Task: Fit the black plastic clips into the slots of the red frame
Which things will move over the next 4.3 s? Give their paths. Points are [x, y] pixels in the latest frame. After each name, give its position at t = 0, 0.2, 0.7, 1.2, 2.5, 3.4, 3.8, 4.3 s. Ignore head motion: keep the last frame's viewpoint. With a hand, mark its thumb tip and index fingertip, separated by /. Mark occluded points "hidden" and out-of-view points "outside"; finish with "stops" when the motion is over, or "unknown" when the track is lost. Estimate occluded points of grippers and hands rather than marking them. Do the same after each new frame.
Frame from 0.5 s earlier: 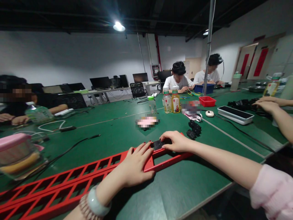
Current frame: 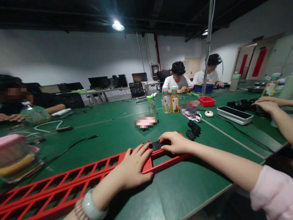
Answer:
black plastic clip: hidden hidden hidden hidden hidden [189, 132] [190, 132] [187, 127]
right hand: [162, 148]/[160, 144] [163, 148]/[160, 144] [163, 148]/[160, 145] [163, 148]/[160, 145] [163, 148]/[161, 146] [195, 139]/[185, 132] [193, 138]/[186, 131] [188, 134]/[183, 127]

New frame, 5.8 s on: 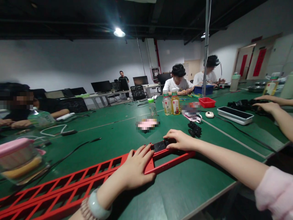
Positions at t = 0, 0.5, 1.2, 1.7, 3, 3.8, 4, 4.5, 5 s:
black plastic clip: hidden hidden hidden hidden hidden [192, 131] [190, 129] [172, 137] [171, 139]
right hand: [168, 149]/[163, 140] [168, 149]/[162, 140] [168, 148]/[164, 143] [168, 149]/[164, 144] [168, 150]/[164, 147] [195, 138]/[188, 132] [190, 135]/[187, 130] [173, 144]/[167, 135] [171, 147]/[166, 138]

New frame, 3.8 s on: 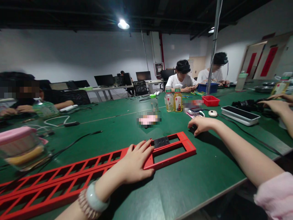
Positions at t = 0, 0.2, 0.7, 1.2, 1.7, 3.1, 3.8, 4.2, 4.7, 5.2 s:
black plastic clip: [193, 128] [191, 126] [171, 134] [171, 136] [170, 138] stops
right hand: [195, 136]/[189, 129] [191, 132]/[187, 127] [172, 140]/[167, 131] [171, 143]/[166, 134] [171, 143]/[166, 135] [170, 144]/[167, 139] [172, 144]/[167, 141] [172, 145]/[168, 142] [186, 123]/[185, 120] [187, 127]/[186, 125]

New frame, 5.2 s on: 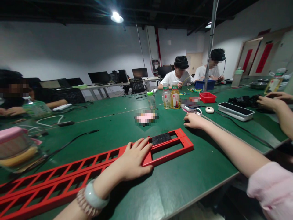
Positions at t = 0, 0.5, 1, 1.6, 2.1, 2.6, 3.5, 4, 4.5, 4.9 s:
black plastic clip: [187, 121] [187, 123] [171, 128] [160, 152] [159, 152] [158, 152] [157, 155] [157, 155] [157, 154] [157, 152]
left hand: [151, 168]/[153, 146] [150, 167]/[153, 146] [150, 169]/[152, 146] [153, 158]/[154, 148] stops
right hand: [185, 125]/[184, 122] [185, 131]/[184, 124] [170, 137]/[168, 127] [157, 167]/[155, 150] [156, 164]/[153, 151] [156, 163]/[152, 150] [156, 164]/[153, 152] [156, 164]/[153, 154] [157, 161]/[153, 152] [154, 162]/[152, 151]

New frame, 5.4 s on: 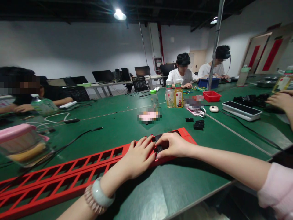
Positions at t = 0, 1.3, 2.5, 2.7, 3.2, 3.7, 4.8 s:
black plastic clip: [189, 120] [189, 120] [189, 120] [189, 120] [189, 120] [190, 120] [165, 147]
left hand: [156, 154]/[157, 144] [155, 154]/[157, 146] [156, 154]/[157, 146] [157, 153]/[157, 145] [157, 153]/[157, 146] [156, 153]/[157, 146] [156, 148]/[158, 147]
right hand: [157, 158]/[156, 147] [156, 172]/[157, 155] [194, 112]/[190, 110] [190, 117]/[186, 112] [189, 119]/[184, 117] [186, 121]/[186, 119] [168, 156]/[165, 142]

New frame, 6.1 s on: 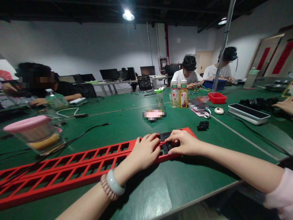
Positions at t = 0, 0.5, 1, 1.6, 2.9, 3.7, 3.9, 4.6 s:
black plastic clip: hidden hidden [202, 127] [202, 127] hidden [181, 126] [176, 140] [172, 144]
left hand: [160, 146]/[161, 145] [159, 146]/[161, 145] [160, 146]/[160, 145] [160, 145]/[160, 145] [160, 145]/[160, 144] [159, 146]/[160, 143] [158, 146]/[162, 140] [165, 155]/[171, 153]
right hand: [169, 155]/[164, 143] [169, 155]/[165, 146] [169, 155]/[165, 147] [169, 154]/[164, 146] [194, 126]/[192, 119] [184, 134]/[180, 126] [178, 150]/[172, 139] [173, 157]/[167, 143]

